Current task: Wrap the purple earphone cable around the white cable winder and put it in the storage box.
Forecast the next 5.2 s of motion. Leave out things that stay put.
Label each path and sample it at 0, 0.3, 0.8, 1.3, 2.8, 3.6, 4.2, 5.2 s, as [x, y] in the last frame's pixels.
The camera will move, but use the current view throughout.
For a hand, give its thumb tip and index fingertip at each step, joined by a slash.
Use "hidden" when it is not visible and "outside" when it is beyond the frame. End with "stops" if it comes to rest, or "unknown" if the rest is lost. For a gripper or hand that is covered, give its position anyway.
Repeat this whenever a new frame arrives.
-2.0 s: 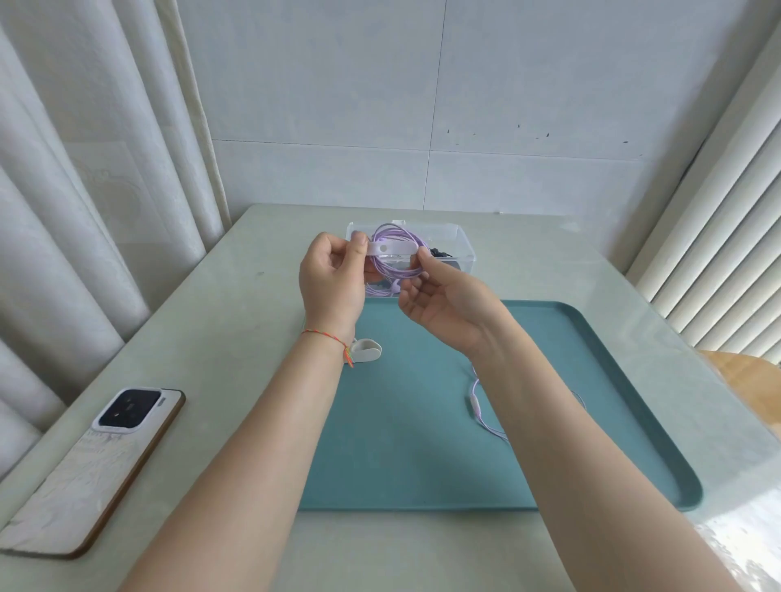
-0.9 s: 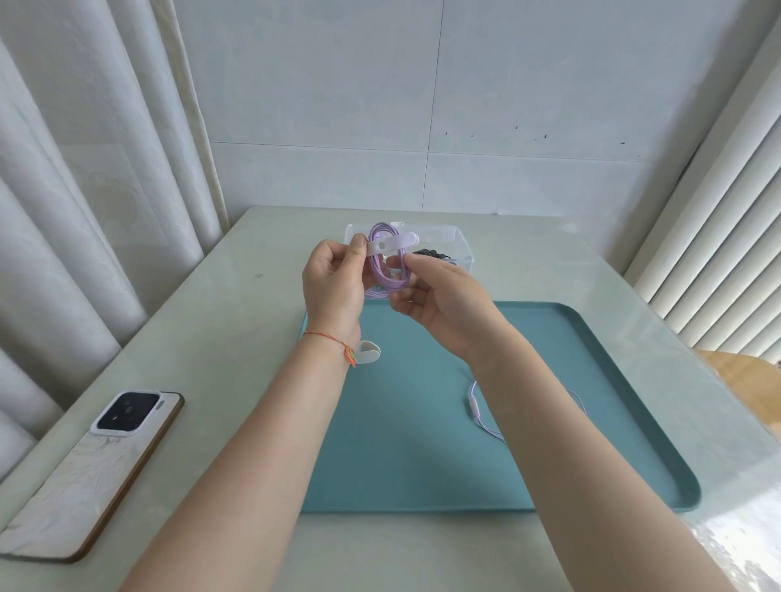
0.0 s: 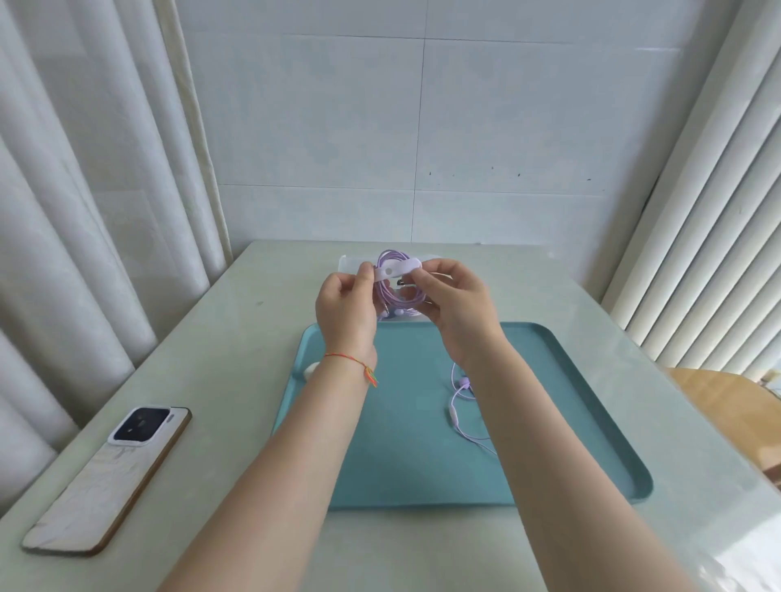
purple earphones bundled on a white winder: [395, 275] [397, 277] [404, 277] [415, 281] [385, 240] [370, 287] stops
purple earphone cable: [463, 400] [463, 400] [463, 400] [463, 400] [463, 400] [463, 400] [463, 400] [503, 409]
white cable winder: [311, 371] [311, 371] [311, 371] [311, 371] [311, 371] [311, 371] [348, 378] [401, 371]
left hand: [369, 263]/[366, 286] [377, 262]/[375, 284] [385, 264]/[383, 278] [390, 266]/[397, 276] [340, 274]/[346, 260] [331, 272]/[337, 268] [354, 372]/[368, 354] [453, 372]/[444, 354]
right hand: [412, 275]/[418, 274] [401, 293]/[413, 294] [429, 269]/[425, 287] [439, 276]/[437, 275] [402, 251]/[411, 242] [392, 267]/[395, 268] [410, 329]/[420, 337] [473, 376]/[473, 379]

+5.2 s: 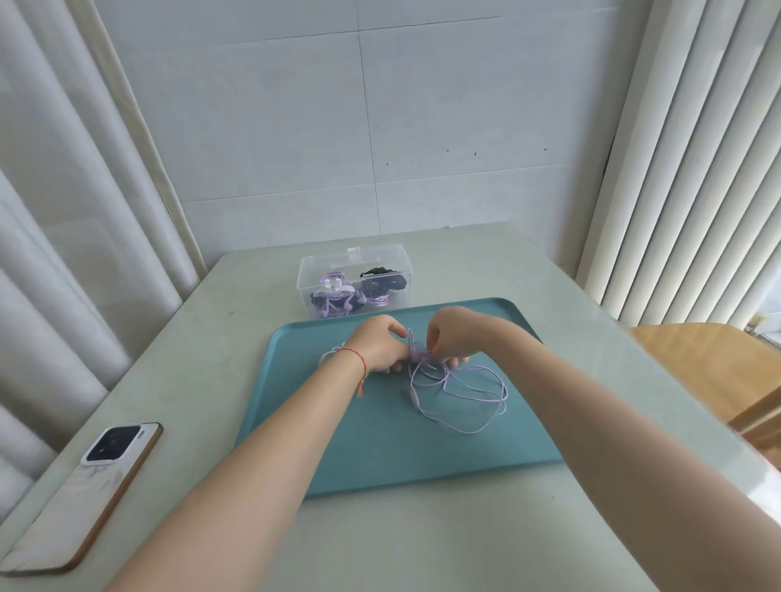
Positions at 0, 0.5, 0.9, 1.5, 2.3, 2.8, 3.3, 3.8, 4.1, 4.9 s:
purple earphone cable: [449, 382] [409, 362] [420, 361] [408, 344] [404, 339] [403, 347] [394, 351] [397, 353] [414, 346] [414, 342]
left hand: [416, 355]/[406, 338] [366, 335]/[373, 332] [391, 344]/[397, 340] [387, 288]/[385, 293] [387, 298]/[391, 297] [352, 308]/[337, 328] [372, 296]/[370, 312] [381, 295]/[376, 311] [363, 292]/[367, 305] [376, 295]/[376, 311]
right hand: [434, 356]/[436, 359] [394, 308]/[391, 312] [443, 285]/[431, 289] [412, 292]/[397, 286] [402, 276]/[381, 283] [475, 270]/[460, 261] [420, 281]/[405, 292] [383, 296]/[364, 292] [434, 274]/[419, 275] [427, 264]/[414, 264]

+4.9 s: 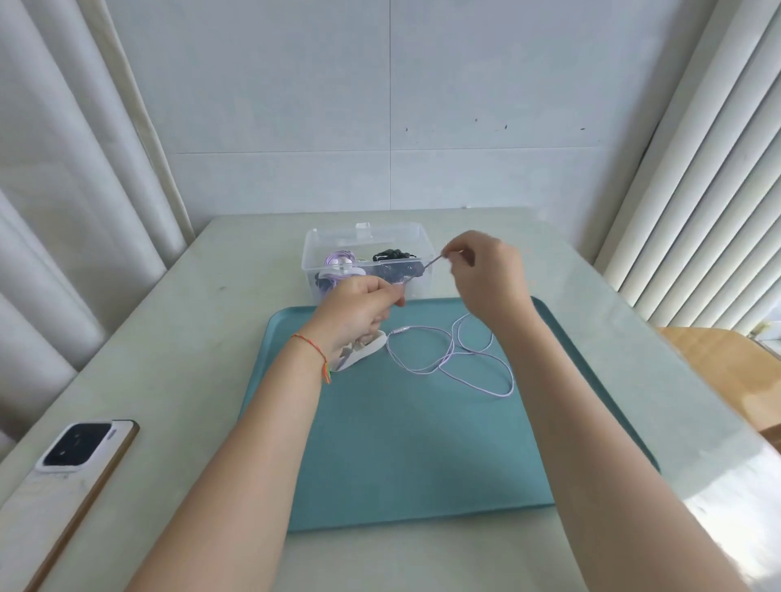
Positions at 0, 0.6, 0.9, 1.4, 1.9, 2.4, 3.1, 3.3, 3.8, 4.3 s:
left hand: [399, 286]/[398, 306] [396, 273]/[395, 297] [394, 265]/[408, 270] [372, 249]/[378, 233] [400, 283]/[413, 278] [404, 279]/[398, 293] [415, 277]/[415, 297] [411, 266]/[415, 277] [369, 242]/[392, 232] [414, 278]/[427, 302]
right hand: [462, 255]/[445, 253] [415, 280]/[403, 283] [409, 261]/[411, 277] [392, 298]/[399, 323] [406, 273]/[409, 285] [412, 270]/[407, 277] [418, 267]/[416, 271] [426, 261]/[413, 268] [393, 302]/[387, 318] [420, 268]/[428, 280]

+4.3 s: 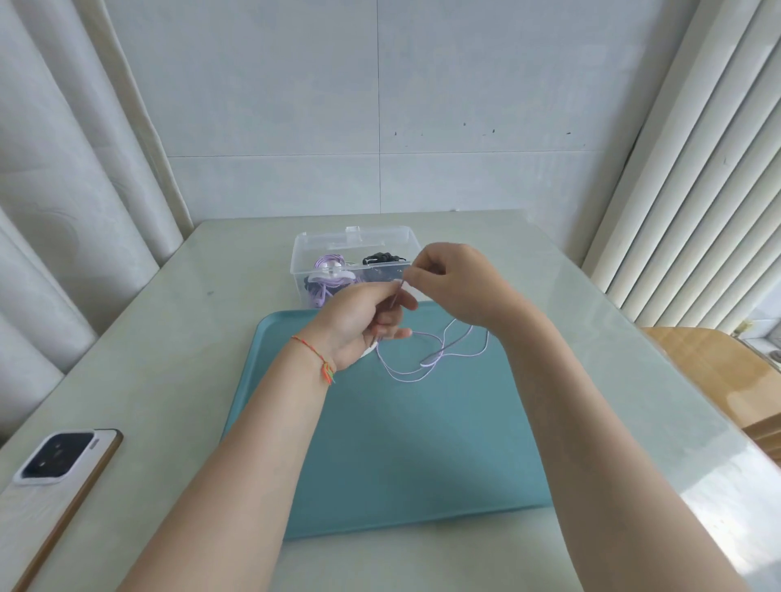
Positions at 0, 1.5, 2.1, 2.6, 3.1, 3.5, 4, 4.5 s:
purple earphone cable: [427, 349] [427, 344] [371, 292] [396, 286] [394, 297] [379, 278] [389, 301] [385, 282]
left hand: [403, 281]/[416, 304] [400, 270]/[400, 296] [347, 236]/[376, 234] [399, 265]/[407, 314] [402, 277]/[405, 302] [367, 246]/[396, 239] [396, 280]/[406, 305] [372, 268]/[366, 295]
right hand: [408, 270]/[416, 282] [410, 262]/[405, 265] [384, 318]/[378, 329] [405, 262]/[413, 276] [429, 243]/[425, 262] [390, 298]/[387, 319] [406, 273]/[410, 294] [428, 281]/[435, 302]

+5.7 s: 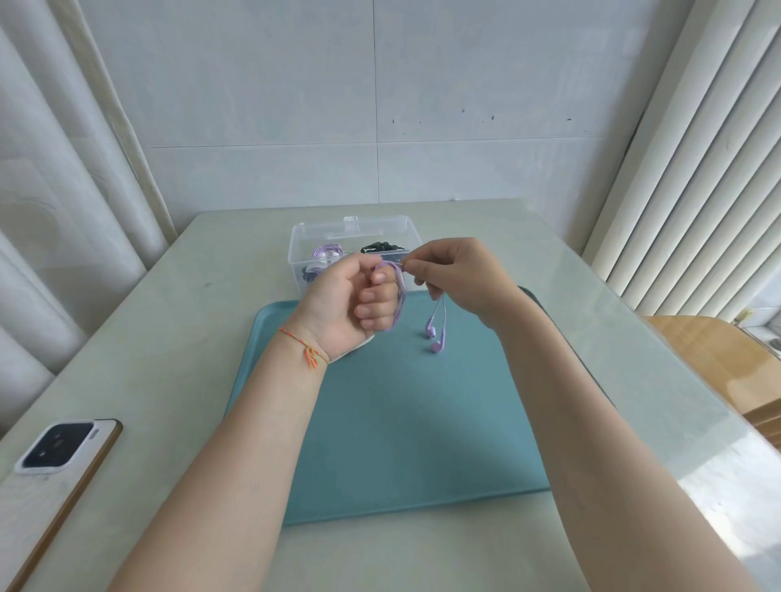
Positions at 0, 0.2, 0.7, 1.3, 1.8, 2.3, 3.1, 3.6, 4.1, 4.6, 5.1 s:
purple earphone cable: [399, 289] [388, 276] [370, 263] [402, 302] [388, 319] [379, 307] [411, 301] [412, 288] stops
white cable winder: [356, 344] [356, 344] [356, 344] [356, 344] [356, 344] [356, 344] [346, 346] [374, 305] [377, 312] stops
left hand: [384, 266]/[378, 282] [366, 247]/[367, 254] [377, 257]/[394, 270] [396, 254]/[410, 289] [375, 276]/[386, 301] [373, 273]/[372, 290] [363, 316]/[357, 299] [399, 322]/[398, 311] [381, 299]/[400, 292] [393, 262]/[398, 288] [403, 245]/[411, 285]
right hand: [410, 265]/[406, 272] [398, 287]/[395, 299] [390, 303]/[377, 312] [378, 279]/[378, 265] [369, 289]/[381, 291] [367, 281]/[374, 282] [405, 255]/[416, 273] [408, 243]/[418, 268] [403, 245]/[412, 271] [407, 237]/[416, 264] [403, 238]/[415, 258]

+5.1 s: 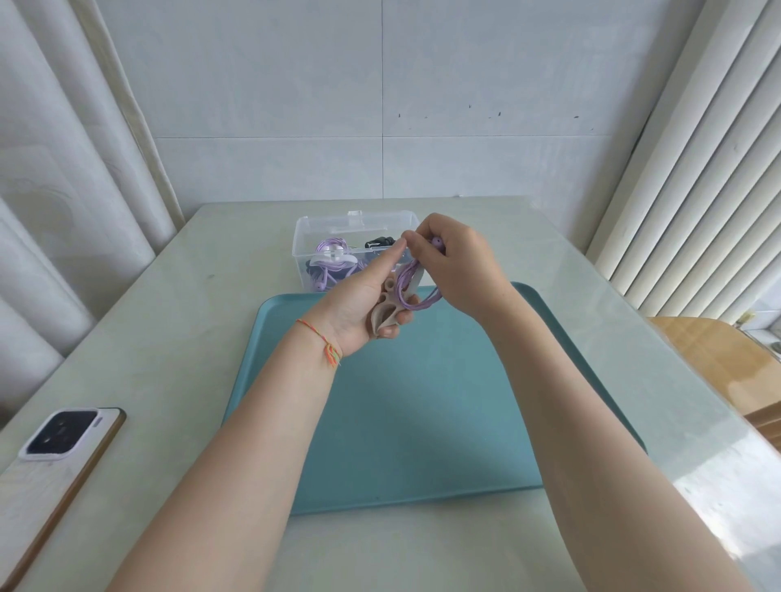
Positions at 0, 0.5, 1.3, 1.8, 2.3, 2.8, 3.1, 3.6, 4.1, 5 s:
purple earphone cable: [416, 283] [414, 285] [413, 272] [409, 280] [404, 275] [402, 289] [401, 293] [410, 270] [405, 251] [406, 256]
white cable winder: [388, 305] [387, 307] [392, 294] [396, 286] [393, 275] [400, 286] [397, 292] [391, 266] [394, 253] [395, 253]
left hand: [409, 239]/[416, 280] [405, 266]/[411, 285] [417, 236]/[423, 262] [417, 253]/[424, 265] [402, 228]/[415, 257] [383, 240]/[383, 265] [392, 246]/[386, 271] [391, 263]/[392, 259] [382, 249]/[379, 245] [375, 244]/[373, 248]
right hand: [409, 232]/[421, 253] [406, 233]/[421, 254] [413, 226]/[405, 251] [414, 237]/[412, 253] [399, 249]/[401, 262] [390, 252]/[399, 268] [389, 259]/[396, 276] [403, 268]/[411, 248] [426, 255]/[423, 248] [415, 259]/[419, 253]

